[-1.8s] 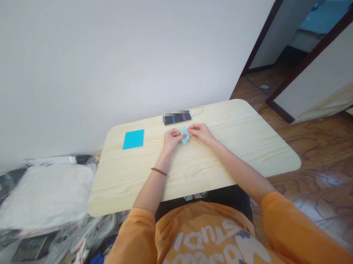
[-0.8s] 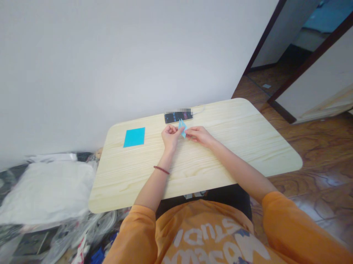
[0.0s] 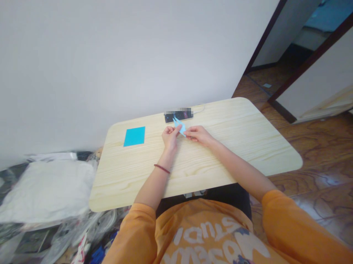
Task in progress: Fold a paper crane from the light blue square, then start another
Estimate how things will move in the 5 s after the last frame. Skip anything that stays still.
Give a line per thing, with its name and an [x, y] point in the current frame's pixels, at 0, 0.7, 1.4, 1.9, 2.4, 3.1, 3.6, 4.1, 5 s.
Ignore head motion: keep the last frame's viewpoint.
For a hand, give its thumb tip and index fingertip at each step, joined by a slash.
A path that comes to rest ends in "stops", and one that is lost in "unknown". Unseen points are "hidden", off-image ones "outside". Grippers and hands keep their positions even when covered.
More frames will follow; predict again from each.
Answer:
left hand: [182, 126]/[172, 133] [175, 124]/[167, 132] [186, 127]/[178, 127] [185, 127]/[178, 127] [175, 124]/[167, 126] [186, 127]/[178, 124] [187, 128]/[179, 125] [189, 129]/[182, 126] [189, 130]/[185, 126]
right hand: [183, 134]/[186, 136] [185, 132]/[187, 134] [187, 127]/[189, 128] [187, 128]/[189, 129] [185, 133]/[187, 134] [187, 126]/[188, 128] [189, 124]/[191, 125] [187, 126]/[189, 127] [189, 127]/[189, 127]

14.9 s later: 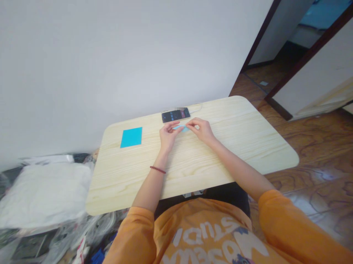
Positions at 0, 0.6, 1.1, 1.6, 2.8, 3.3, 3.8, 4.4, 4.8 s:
light blue folded paper: [183, 128] [184, 130] [184, 130] [184, 129] [185, 130] [185, 133] [185, 133] [186, 137] [186, 134]
left hand: [184, 128]/[179, 123] [184, 129]/[182, 127] [183, 129]/[181, 129] [184, 128]/[182, 127] [185, 129]/[183, 128] [186, 132]/[183, 132] [180, 134]/[179, 134] [187, 133]/[185, 134] [184, 133]/[183, 134]

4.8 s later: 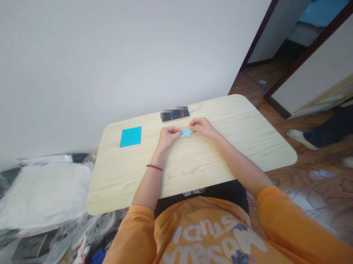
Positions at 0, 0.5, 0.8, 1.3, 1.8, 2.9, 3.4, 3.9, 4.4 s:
light blue folded paper: [185, 133] [185, 136] [182, 126] [185, 127] stops
left hand: [183, 132]/[182, 133] [187, 133]/[185, 132] [182, 126]/[179, 126] [186, 129]/[185, 128] [187, 128]/[185, 131] [184, 126]/[182, 128] [183, 125]/[181, 129] [183, 126]/[181, 127] [183, 126]/[182, 127]

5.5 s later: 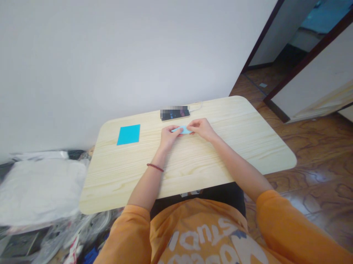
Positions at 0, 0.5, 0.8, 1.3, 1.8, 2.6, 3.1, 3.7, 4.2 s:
right hand: [184, 129]/[188, 129] [188, 123]/[190, 124] [186, 125]/[186, 124] [185, 125]/[183, 123] [185, 125]/[185, 126] stops

